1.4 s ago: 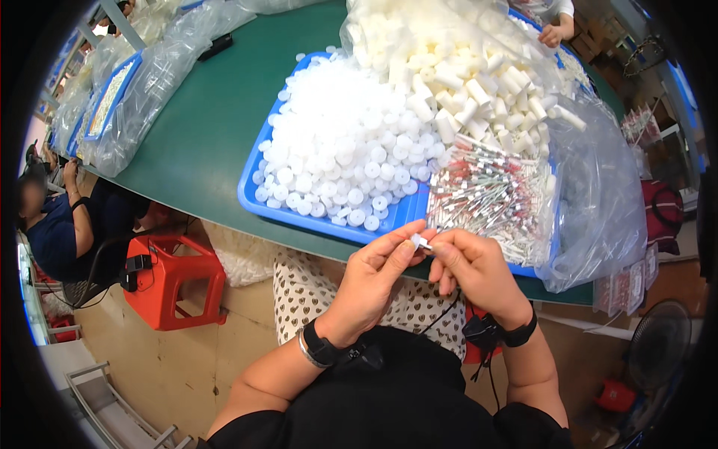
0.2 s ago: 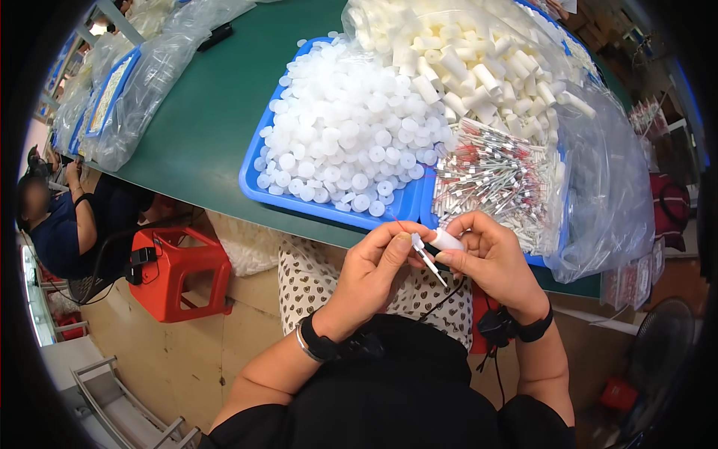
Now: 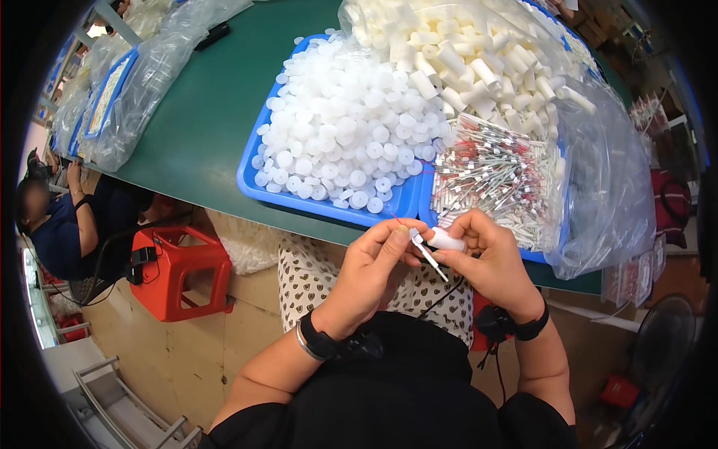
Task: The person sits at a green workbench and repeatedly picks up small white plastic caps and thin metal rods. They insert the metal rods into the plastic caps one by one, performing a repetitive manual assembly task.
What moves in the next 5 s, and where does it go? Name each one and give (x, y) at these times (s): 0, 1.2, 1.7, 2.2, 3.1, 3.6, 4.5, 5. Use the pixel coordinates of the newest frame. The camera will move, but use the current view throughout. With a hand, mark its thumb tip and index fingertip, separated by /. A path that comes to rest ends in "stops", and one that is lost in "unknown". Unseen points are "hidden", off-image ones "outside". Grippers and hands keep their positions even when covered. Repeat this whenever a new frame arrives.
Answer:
thin rod with white cap: (427, 256) (441, 275) (438, 272) (440, 253) hidden hidden hidden hidden
white cylinder: (447, 240) (432, 259) (422, 262) (420, 247) (407, 252) (432, 266) (424, 258) (427, 264)
clear plastic tube: hidden hidden hidden (536, 211) (439, 254) (440, 268) (432, 261) (434, 268)
left hand: (401, 226)/(424, 226) (434, 257)/(434, 237) (421, 245)/(431, 252) (417, 229)/(428, 238) (420, 250)/(419, 242) (416, 243)/(447, 230) (399, 234)/(436, 219) (403, 243)/(441, 234)
right hand: (439, 251)/(452, 242) (529, 207)/(524, 206) (575, 173)/(582, 163) (534, 221)/(537, 197) (442, 270)/(446, 250) (431, 275)/(434, 258) (419, 266)/(425, 246) (420, 271)/(426, 254)

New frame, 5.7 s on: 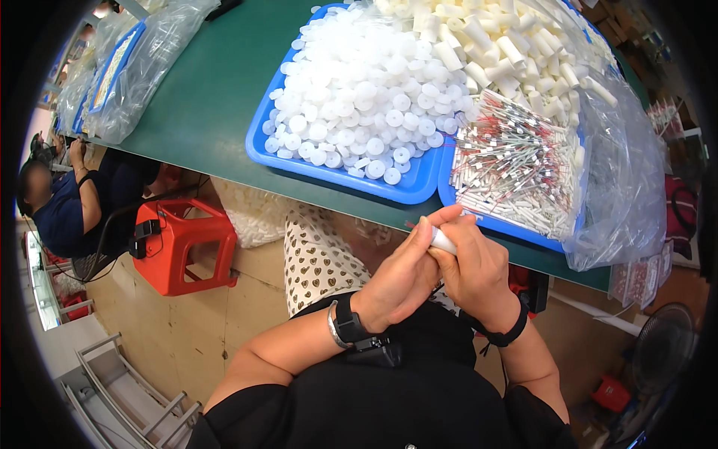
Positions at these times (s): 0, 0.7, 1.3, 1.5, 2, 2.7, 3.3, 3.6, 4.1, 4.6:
white cylinder: (442, 240) (430, 232) (434, 237) (433, 236) (438, 249) (425, 248) (396, 246) hidden hidden hidden
clear plastic tube: (448, 245) (446, 238) (446, 243) (447, 242) (446, 253) (431, 252) (403, 250) hidden hidden hidden
left hand: (422, 214)/(461, 211) (402, 210)/(437, 208) (411, 216)/(438, 206) (409, 215)/(437, 205) (422, 226)/(453, 213) (407, 214)/(448, 219) (341, 223)/(355, 223) (390, 211)/(391, 203) (399, 178)/(393, 168) (409, 170)/(410, 163)
right hand: (434, 248)/(445, 229) (450, 250)/(440, 225) (454, 246)/(440, 227) (449, 251)/(441, 226) (434, 256)/(440, 240) (424, 258)/(421, 247) (399, 269)/(409, 242) (478, 234)/(481, 227) (537, 198)/(536, 190) (586, 215)/(587, 204)

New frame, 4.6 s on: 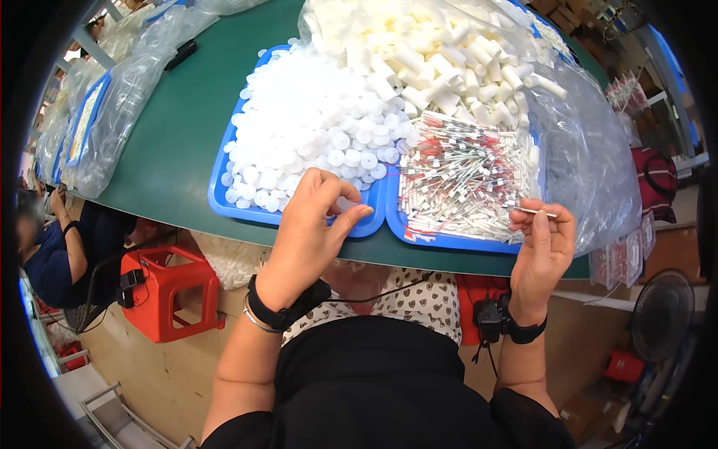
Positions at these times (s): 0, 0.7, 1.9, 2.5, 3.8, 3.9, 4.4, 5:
round white plastic cap: (350, 207) (396, 248) (383, 245) hidden hidden hidden (412, 250) (405, 252)
thin metal rod with wires: (535, 212) (456, 239) (404, 263) (417, 235) (441, 238) (437, 243) (423, 259) (413, 262)
left hand: (355, 205)/(355, 199) (387, 238)/(405, 226) (376, 238)/(398, 234) (389, 216)/(413, 220) (414, 227)/(428, 213) (417, 237)/(428, 216) (408, 251)/(421, 232) (403, 253)/(414, 235)
right hand: (540, 216)/(541, 205) (470, 236)/(469, 229) (465, 238)/(464, 231) (488, 213)/(487, 202) (469, 243)/(465, 235) (459, 251)/(452, 250) (435, 240)/(420, 254) (419, 274)/(424, 257)

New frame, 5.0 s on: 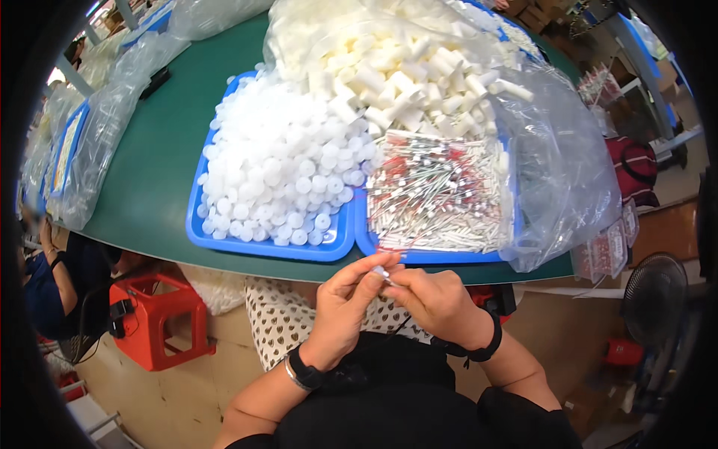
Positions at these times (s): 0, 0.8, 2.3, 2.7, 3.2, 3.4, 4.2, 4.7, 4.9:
round white plastic cap: (379, 271) (360, 263) (372, 284) (350, 272) (350, 281) (363, 287) (371, 292) (361, 283) hidden
thin metal rod with wires: (388, 280) (382, 280) (414, 293) (393, 277) hidden hidden hidden hidden hidden
white cylinder: hidden (488, 140) (392, 289) (371, 274) (366, 277) (380, 285) (385, 291) (375, 285) (374, 288)
clear plastic tube: hidden hidden hidden (414, 279) (396, 274) (396, 286) (393, 293) (383, 288) (382, 291)
left hand: (376, 272)/(387, 253) (346, 257)/(368, 249) (391, 280)/(404, 278) (366, 260)/(377, 267) (374, 276)/(376, 265) (387, 289)/(390, 266) (367, 276)/(399, 255) (344, 264)/(385, 245) (344, 266)/(388, 248)
right hand: (395, 291)/(399, 274) (491, 151)/(490, 137) (518, 164)/(525, 155) (427, 288)/(422, 265) (402, 288)/(399, 266) (403, 294)/(393, 274) (382, 300)/(381, 282) (373, 294)/(374, 273) (369, 292)/(370, 277)

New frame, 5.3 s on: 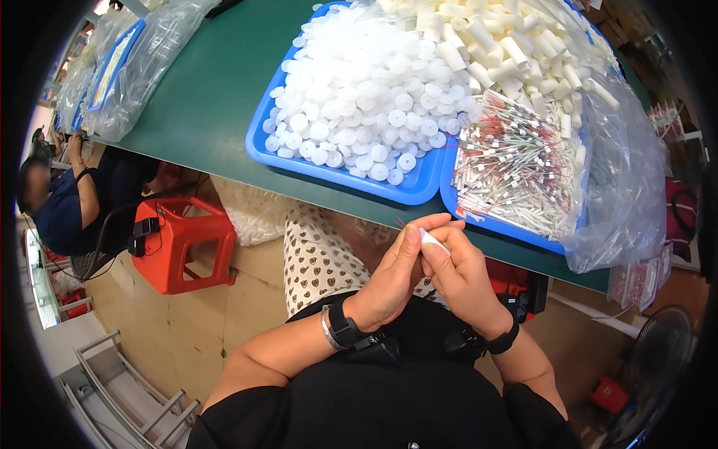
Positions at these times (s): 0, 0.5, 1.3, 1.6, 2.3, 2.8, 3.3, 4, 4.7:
white cylinder: (433, 242) (406, 255) hidden hidden hidden hidden hidden hidden hidden
clear plastic tube: (441, 248) (410, 258) hidden hidden hidden hidden hidden hidden hidden
round white plastic cap: hidden hidden hidden hidden (448, 194) (436, 205) (435, 209) (440, 213) (442, 214)
thin metal rod with wires: hidden hidden hidden hidden hidden (471, 222) (467, 231) (469, 232) (468, 240)
left hand: (409, 221)/(446, 216) (388, 237)/(426, 241) (415, 175)/(415, 158) (412, 168)/(407, 164) (433, 188)/(455, 193) (419, 187)/(449, 197) (423, 196)/(445, 199) (430, 204)/(444, 202) unknown
right hand: (430, 244)/(421, 246) (400, 262)/(403, 254) (519, 211)/(515, 203) (535, 206)/(534, 200) (484, 225)/(490, 219) (482, 229)/(487, 222) (479, 242)/(484, 229) (480, 240)/(485, 232) (476, 247)/(485, 250)

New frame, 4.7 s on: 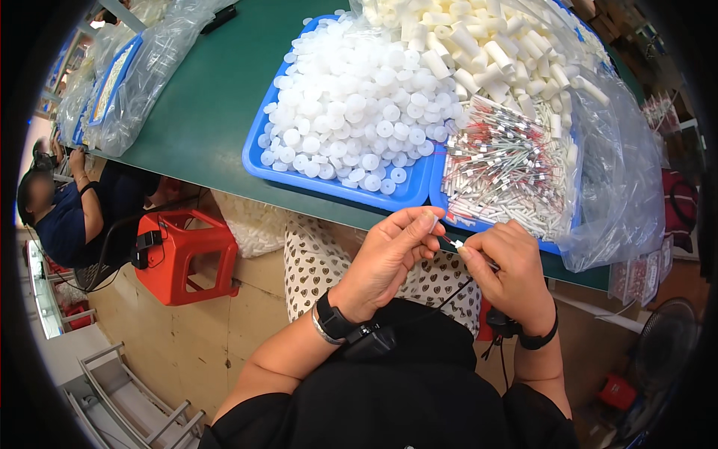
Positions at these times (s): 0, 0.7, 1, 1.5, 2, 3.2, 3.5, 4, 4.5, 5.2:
round white plastic cap: (433, 220) (435, 221) (434, 220) (434, 219) (445, 228) (438, 219) (439, 214) (441, 216) (451, 228) (430, 216)
thin metal rod with wires: (459, 245) (461, 241) (467, 240) (467, 236) (455, 234) (458, 230) (462, 227) (461, 228) (458, 237) (451, 233)
right hand: (467, 251)/(477, 253) (468, 245)/(474, 250) (471, 245)/(481, 245) (469, 245)/(477, 245) (461, 243)/(466, 243) (526, 222)/(526, 218) (496, 241)/(501, 235) (484, 242)/(486, 234) (453, 250)/(460, 243) (555, 127)/(561, 123)

